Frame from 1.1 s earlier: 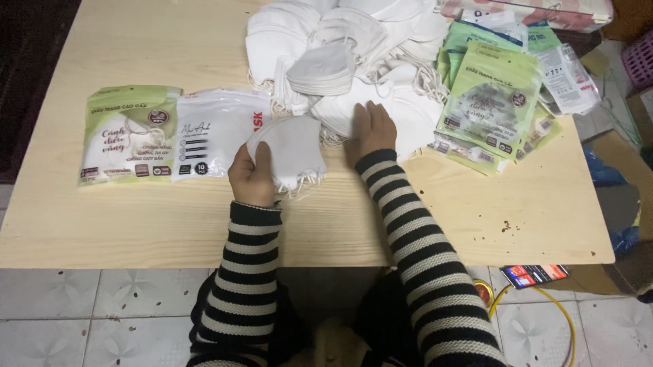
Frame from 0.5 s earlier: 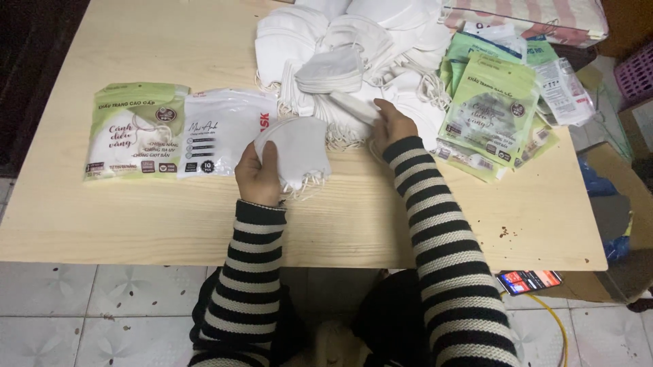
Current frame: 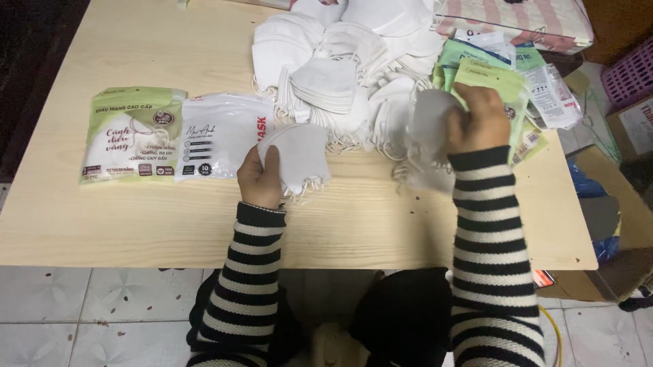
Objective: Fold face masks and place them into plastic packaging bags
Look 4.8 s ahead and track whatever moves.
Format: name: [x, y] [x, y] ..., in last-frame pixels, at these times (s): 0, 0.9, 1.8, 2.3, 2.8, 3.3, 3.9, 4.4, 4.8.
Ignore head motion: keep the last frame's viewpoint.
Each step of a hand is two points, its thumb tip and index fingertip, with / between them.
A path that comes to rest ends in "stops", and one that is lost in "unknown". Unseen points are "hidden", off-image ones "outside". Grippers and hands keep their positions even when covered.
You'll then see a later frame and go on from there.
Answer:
stack of folded white masks: [296, 155] [304, 158] [309, 161] [308, 159] [319, 169] [341, 190] [343, 196] [333, 191] [338, 190]
loose bunch of white masks: [431, 131] [438, 177] [451, 179] [374, 158] [388, 146] [397, 142] stops
single white face mask: hidden hidden hidden hidden hidden [385, 163] [356, 184] [338, 187] [342, 186]
left hand: [271, 148]/[273, 140] [281, 150]/[284, 145] [285, 152]/[288, 146] [283, 150]/[287, 146] [300, 156]/[304, 151] [324, 178]/[317, 152] [325, 177]/[333, 174] [318, 172]/[320, 172] [323, 168]/[322, 164]
right hand: [458, 108]/[456, 87] [452, 153]/[457, 142] [462, 178]/[468, 168] [395, 161]/[390, 145] [384, 180]/[375, 160] [395, 164]/[403, 147] [365, 169]/[371, 162] [385, 162]/[397, 143] [385, 161]/[391, 150]

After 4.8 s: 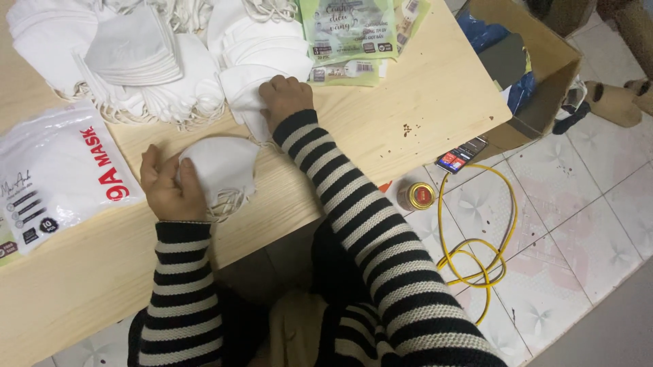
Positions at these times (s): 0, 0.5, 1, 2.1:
single white face mask: [253, 109] [228, 155] [223, 174] [215, 169]
single white face mask: hidden [270, 99] [270, 99] [238, 120]
left hand: [184, 160]/[182, 154] [167, 157]/[174, 149] [187, 154]/[194, 147] [176, 156]/[184, 151]
right hand: [265, 110]/[265, 95] [226, 143]/[226, 127] [206, 162]/[213, 152] [234, 117]/[242, 97]

